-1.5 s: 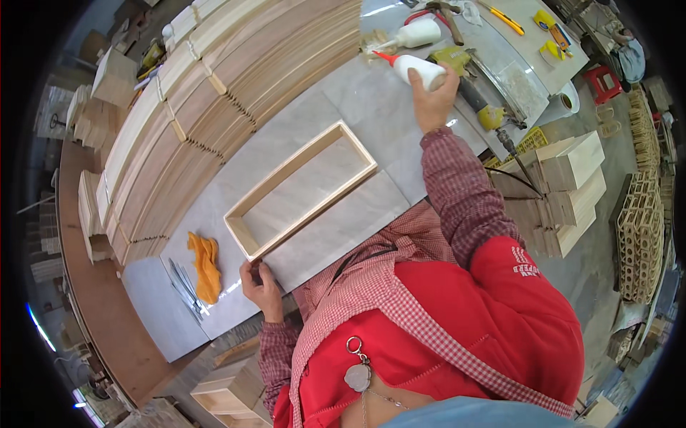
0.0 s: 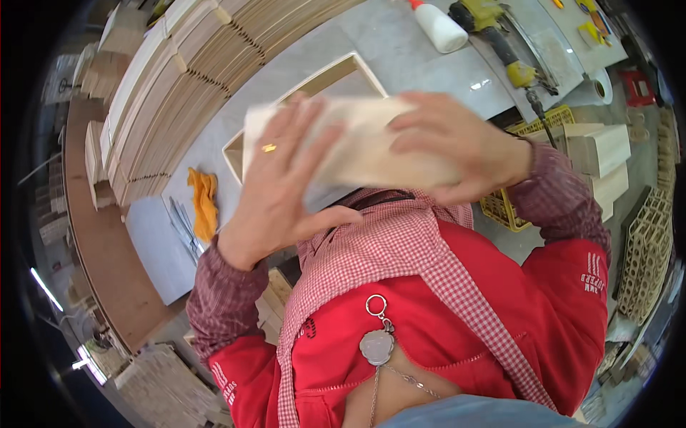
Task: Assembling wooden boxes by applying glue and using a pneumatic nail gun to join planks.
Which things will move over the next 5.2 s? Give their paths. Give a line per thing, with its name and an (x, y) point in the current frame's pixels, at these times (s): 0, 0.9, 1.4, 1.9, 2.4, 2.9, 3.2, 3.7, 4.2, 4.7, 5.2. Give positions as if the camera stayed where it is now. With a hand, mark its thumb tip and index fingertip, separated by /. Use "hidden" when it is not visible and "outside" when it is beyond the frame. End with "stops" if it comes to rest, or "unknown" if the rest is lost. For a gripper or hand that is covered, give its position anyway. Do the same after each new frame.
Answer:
flat wooden bottom panel: (354, 141) (318, 110) (319, 111) (326, 103) (329, 99) (324, 96) (322, 96) (299, 127) (316, 105) (308, 120) (299, 124)
yellow pneumatic nail gun: (495, 37) (495, 37) (495, 37) (495, 37) (495, 37) (495, 37) (495, 37) (495, 37) (495, 37) (495, 37) (492, 23)
left hand: (351, 203)/(337, 127) (329, 130)/(325, 77) (326, 133)/(322, 82) (353, 126)/(340, 72) (352, 129)/(343, 73) (352, 133)/(343, 76) (353, 132)/(345, 74) (369, 123)/(353, 71) (381, 98)/(358, 76) (379, 99)/(351, 65) (364, 112)/(343, 69)
right hand: (442, 177)/(411, 143) (403, 110)/(396, 97) (400, 107)/(397, 100) (397, 109)/(392, 98) (393, 106)/(387, 91) (368, 87)/(359, 61) (370, 88)/(357, 62) (385, 83)/(372, 63) (390, 48)/(390, 42) (438, 38)/(438, 24) (496, 53)/(507, 26)

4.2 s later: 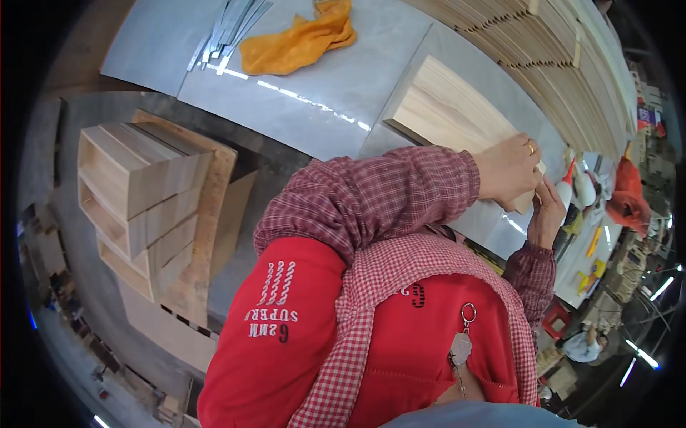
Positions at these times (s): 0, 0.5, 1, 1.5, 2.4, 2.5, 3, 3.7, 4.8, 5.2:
flat wooden bottom panel: (466, 123) (463, 131) (475, 138) (468, 129) (467, 133) (467, 133) (467, 135) (469, 134) (470, 131) (480, 142)
yellow pneumatic nail gun: (539, 252) (539, 252) (563, 225) (589, 229) (582, 205) (581, 204) (574, 207) (563, 218) (552, 252) (553, 254)
left hand: (512, 197)/(524, 173) (508, 193)/(528, 162) (495, 187)/(527, 160) (494, 189)/(527, 161) unknown
right hand: (541, 182)/(540, 174) (554, 211)/(559, 202) (543, 233)/(562, 232) (573, 245)/(578, 231) (566, 225)/(572, 211) (565, 225)/(572, 210) (562, 234)/(569, 216) (551, 248)/(561, 229) (535, 273)/(536, 266) (536, 277)/(535, 268)

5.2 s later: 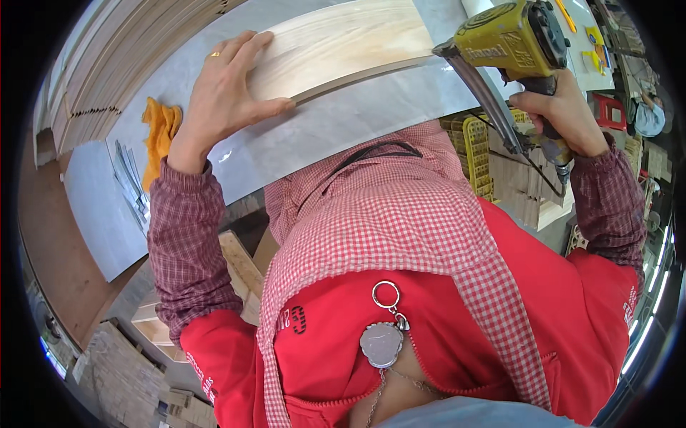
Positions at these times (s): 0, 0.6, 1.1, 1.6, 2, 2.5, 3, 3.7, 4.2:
flat wooden bottom panel: (327, 51) (314, 52) (306, 44) (318, 82) (324, 83) (327, 90) (362, 114) (361, 108) (368, 117)
yellow pneumatic nail gun: (514, 59) (444, 56) (424, 28) outside outside (370, 22) (284, 77) (288, 94) (294, 123)
left hand: (289, 100)/(271, 37) (292, 91)/(275, 31) (287, 84)/(267, 28) (308, 120)/(287, 53) (316, 128)/(294, 57) (330, 129)/(313, 95) (383, 153)/(376, 127) (380, 151)/(374, 127) (376, 148)/(373, 131)
right hand: (521, 100)/(514, 91) (463, 109)/(458, 97) (447, 94)/(444, 83) (432, 46)/(448, 53) (433, 48)/(447, 52) (427, 62)/(435, 48) (394, 88)/(390, 59) (396, 97)/(365, 48) (406, 119)/(364, 79)

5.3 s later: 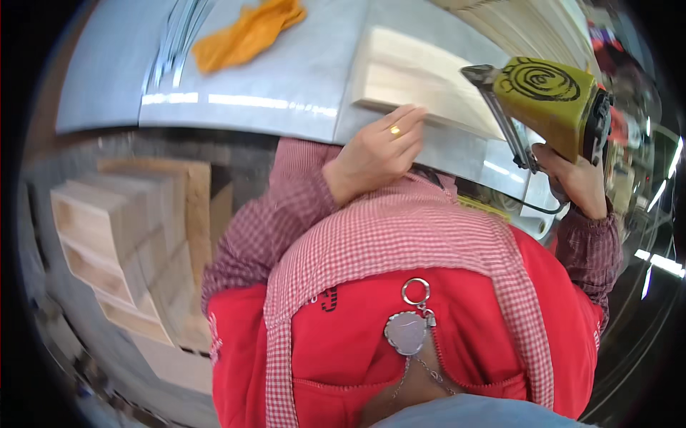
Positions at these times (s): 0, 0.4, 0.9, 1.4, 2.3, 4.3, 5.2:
rectangular wooden box frame: (375, 105) (375, 105) (388, 93) outside outside (124, 304) hidden
flat wooden bottom panel: (434, 86) (445, 78) (431, 67) outside outside (116, 314) hidden
yellow pneumatic nail gun: (547, 107) (559, 150) (542, 141) (548, 155) stops
left hand: (412, 145)/(415, 136) (408, 111)/(428, 74) (400, 98)/(420, 43) outside (247, 16)/outside (120, 299)/(120, 295) (100, 326)/(98, 319)
right hand: (533, 152)/(535, 119) (547, 163)/(554, 162) (531, 150)/(543, 151) (490, 78)/(474, 55) (351, 94)/(371, 56) unknown

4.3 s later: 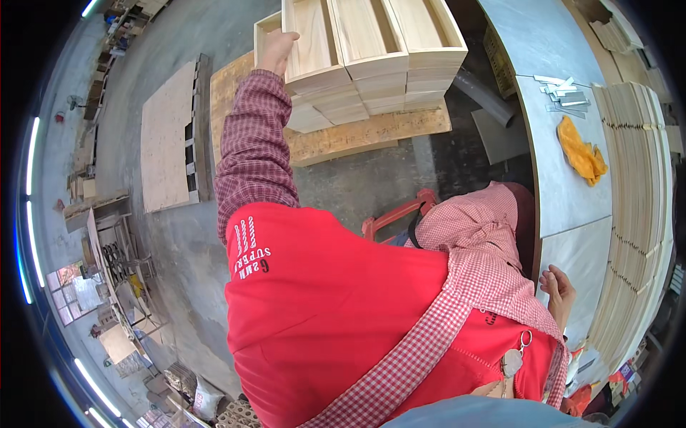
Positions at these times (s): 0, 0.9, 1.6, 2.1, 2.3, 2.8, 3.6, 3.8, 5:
long grooved wooden plank: hidden hidden (650, 257) (652, 275) (656, 264) (652, 291) (613, 306) (588, 315) (557, 300)
left hand: (295, 37)/(294, 37) (286, 7)/(286, 6) (656, 182)/(664, 170) (656, 171)/(661, 167) (659, 167)/(663, 167) (648, 203)/(653, 206) (608, 169)/(602, 160) (600, 172)/(595, 162) (587, 185)/(589, 174)

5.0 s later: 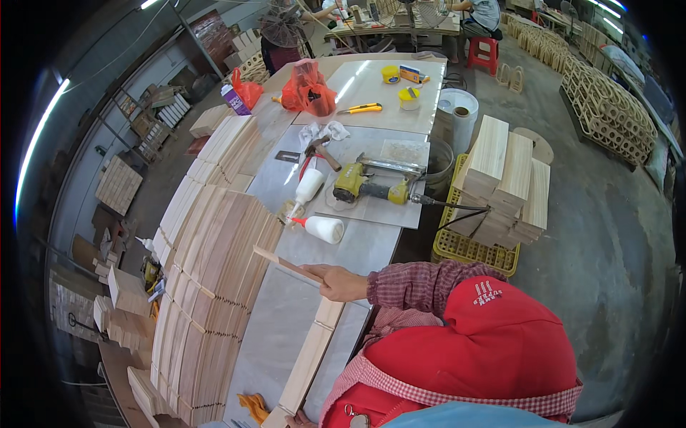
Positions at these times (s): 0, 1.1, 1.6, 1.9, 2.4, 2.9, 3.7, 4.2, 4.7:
long grooved wooden plank: (319, 332) (292, 348) (298, 349) (300, 347) (310, 347) (320, 329) (320, 316) (317, 314) (314, 329)
left hand: (262, 390)/(255, 388) (288, 397)/(278, 396) (297, 397)/(277, 394) (291, 398)/(264, 391) (299, 400)/(273, 386) (298, 388)/(266, 374) stops
right hand: (322, 287)/(301, 269) (298, 321)/(278, 310) (310, 343)/(280, 331) (312, 350)/(281, 338) (315, 354)/(286, 342) (316, 349)/(282, 342) (318, 344)/(284, 335) (317, 346)/(284, 336) (325, 273)/(302, 249)

